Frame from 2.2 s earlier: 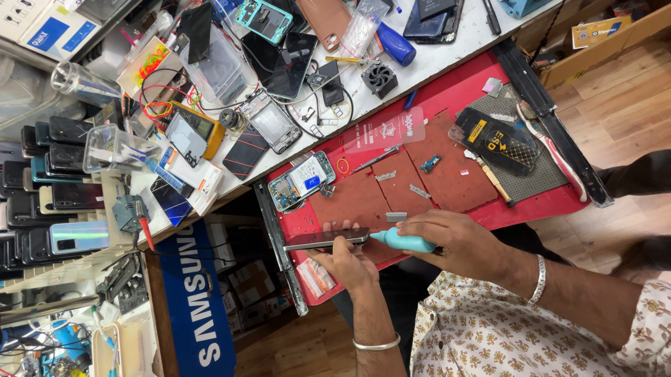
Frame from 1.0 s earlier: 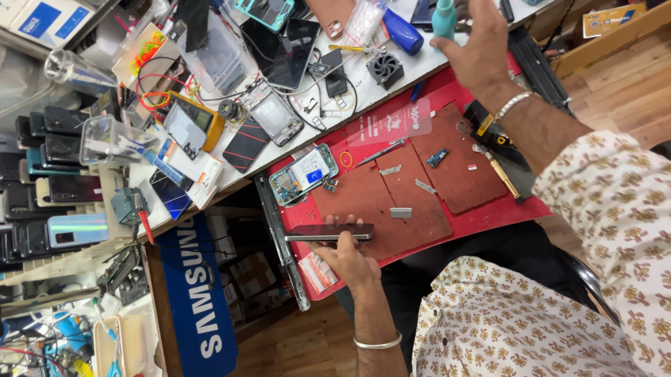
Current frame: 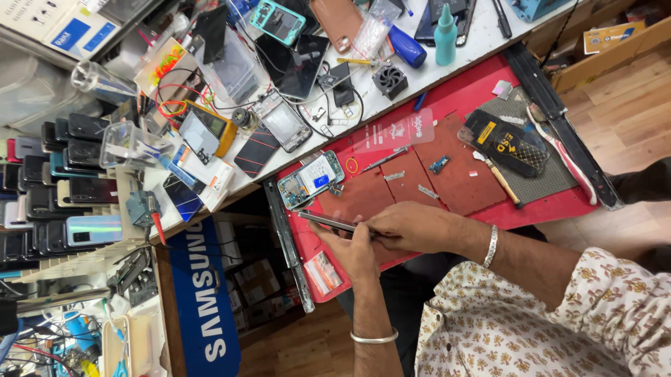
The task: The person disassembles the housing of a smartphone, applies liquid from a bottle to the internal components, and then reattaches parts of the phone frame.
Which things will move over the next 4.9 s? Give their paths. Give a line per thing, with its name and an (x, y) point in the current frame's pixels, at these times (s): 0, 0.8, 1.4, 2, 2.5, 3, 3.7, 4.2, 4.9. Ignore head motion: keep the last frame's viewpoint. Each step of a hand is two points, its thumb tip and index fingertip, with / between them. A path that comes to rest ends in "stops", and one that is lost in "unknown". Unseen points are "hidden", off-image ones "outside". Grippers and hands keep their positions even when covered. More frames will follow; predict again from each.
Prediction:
grey triple-camera iPhone: (335, 224) (345, 218) (346, 216) (346, 215) (336, 226) (340, 235) stops
left hand: (361, 225)/(311, 217) (370, 224)/(312, 211) (371, 227)/(312, 207) (369, 228)/(312, 207) (350, 232)/(312, 221) (345, 236)/(325, 239) (342, 234)/(328, 230) (349, 239)/(319, 248) (363, 236)/(317, 246)
right hand: (383, 247)/(371, 235) (386, 244)/(368, 227) (383, 237)/(369, 225) (383, 236)/(366, 223) (400, 227)/(395, 218) (396, 240)/(385, 230) (396, 242)/(383, 229) (393, 244)/(383, 232) (392, 233)/(375, 223)

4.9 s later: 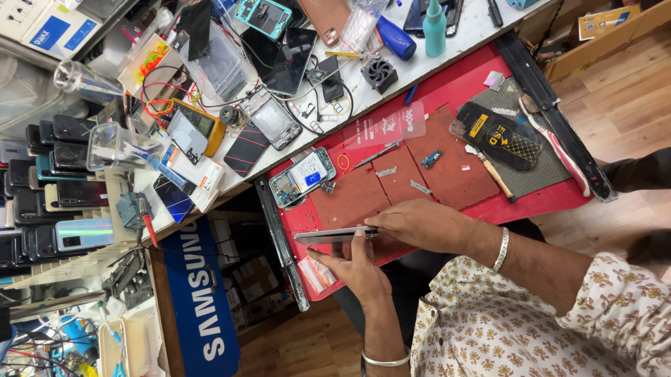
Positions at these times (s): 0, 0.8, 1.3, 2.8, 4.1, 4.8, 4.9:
grey triple-camera iPhone: (337, 236) (345, 237) (356, 234) (352, 238) stops
silver razor blade: (398, 212) (398, 212) (398, 212) (398, 212) (367, 200) stops
left hand: (357, 236)/(312, 246) (352, 249)/(305, 243) (364, 252)/(346, 225) (372, 241)/(332, 223) stops
right hand: (385, 233)/(369, 222) (388, 224)/(373, 222) (381, 219)/(380, 219) (384, 191)/(383, 187) (374, 205)/(369, 199) (383, 211)/(374, 204) (385, 212)/(374, 203)

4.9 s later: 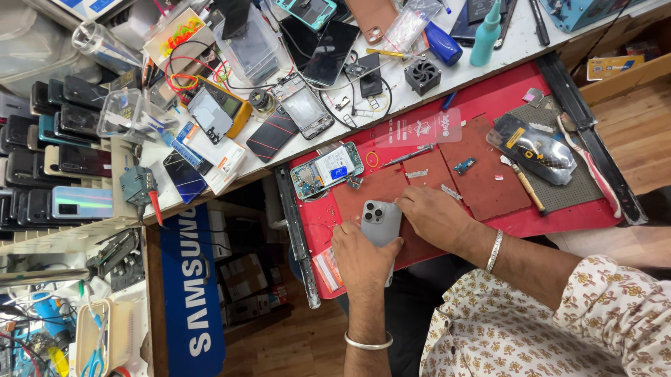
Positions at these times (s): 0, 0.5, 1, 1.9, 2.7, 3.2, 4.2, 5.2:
right hand: (411, 215)/(401, 205) (403, 200)/(402, 197) (402, 206)/(402, 201) (400, 205)/(400, 202) (403, 203)/(402, 199) (403, 206)/(402, 201) (400, 208)/(400, 200) (397, 207)/(399, 202)

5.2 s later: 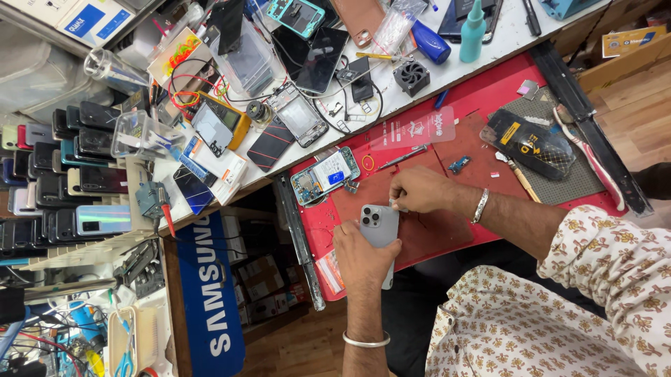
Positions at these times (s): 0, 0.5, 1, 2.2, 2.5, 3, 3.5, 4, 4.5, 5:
grey triple-camera iPhone: (377, 244) (378, 244) (379, 244) (379, 243) (381, 245) (377, 244) (378, 241) (378, 241) (378, 236) (376, 230)
silver razor blade: (397, 205) (396, 206) (395, 205) (411, 179) stops
black smartphone with clock lock screen: hidden hidden hidden hidden hidden (507, 148) (464, 114) (467, 114) (500, 48) outside
right hand: (397, 207)/(399, 201) (396, 209)/(399, 204) (401, 203)/(404, 197) (519, 363)/(458, 319) (530, 323)/(476, 266) (514, 207)/(491, 133) (486, 167)/(469, 104) (471, 161)/(470, 100) (538, 32)/(507, 41) outside

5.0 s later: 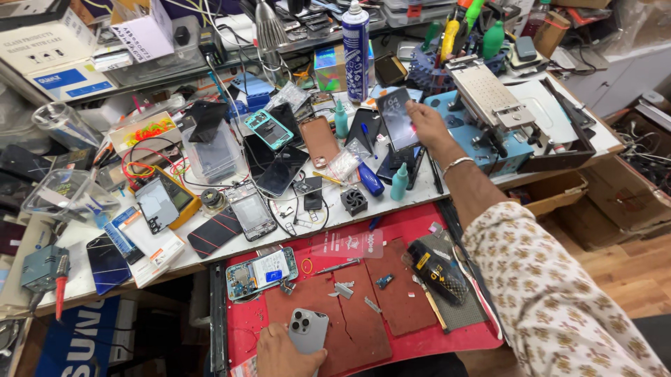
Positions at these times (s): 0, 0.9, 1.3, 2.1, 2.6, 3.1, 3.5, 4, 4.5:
teal squeeze bottle: (399, 183) (399, 183) (399, 183) (399, 183) (397, 184) (368, 251) (346, 296) (343, 298) (345, 302)
black smartphone with clock lock screen: (399, 119) (379, 145) stops
left hand: (320, 353)/(282, 326) (315, 351)/(280, 334) (318, 346)/(278, 329) stops
right hand: (407, 104)/(403, 116) (396, 215)/(392, 202) (328, 327)/(314, 306) (386, 235)/(392, 223) (386, 197)/(400, 181) (370, 265)/(367, 244) (348, 311)/(343, 286) (347, 312)/(338, 288) (348, 315)/(340, 293)

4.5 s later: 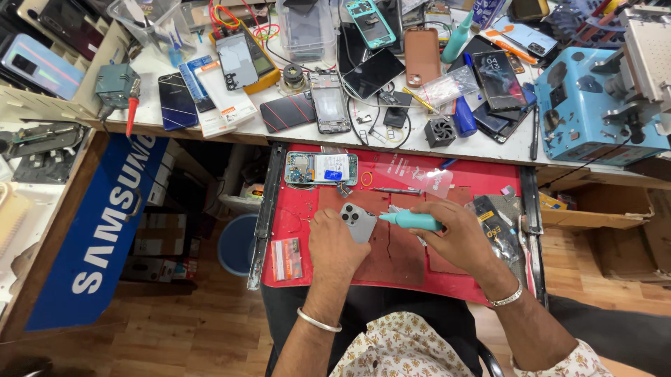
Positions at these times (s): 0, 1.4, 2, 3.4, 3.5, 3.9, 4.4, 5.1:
teal squeeze bottle: (412, 220) (413, 226) (409, 228) (398, 243) (398, 243) (395, 247) (384, 260) (372, 277)
left hand: (361, 245)/(333, 221) (355, 242)/(333, 220) (346, 239)/(329, 218) stops
right hand: (413, 233)/(414, 210) (413, 238)/(414, 216) (408, 241)/(413, 218) (400, 255)/(401, 231) (400, 257)/(401, 232) (397, 259)/(398, 234) (390, 272)/(391, 249) (380, 290)/(378, 265)

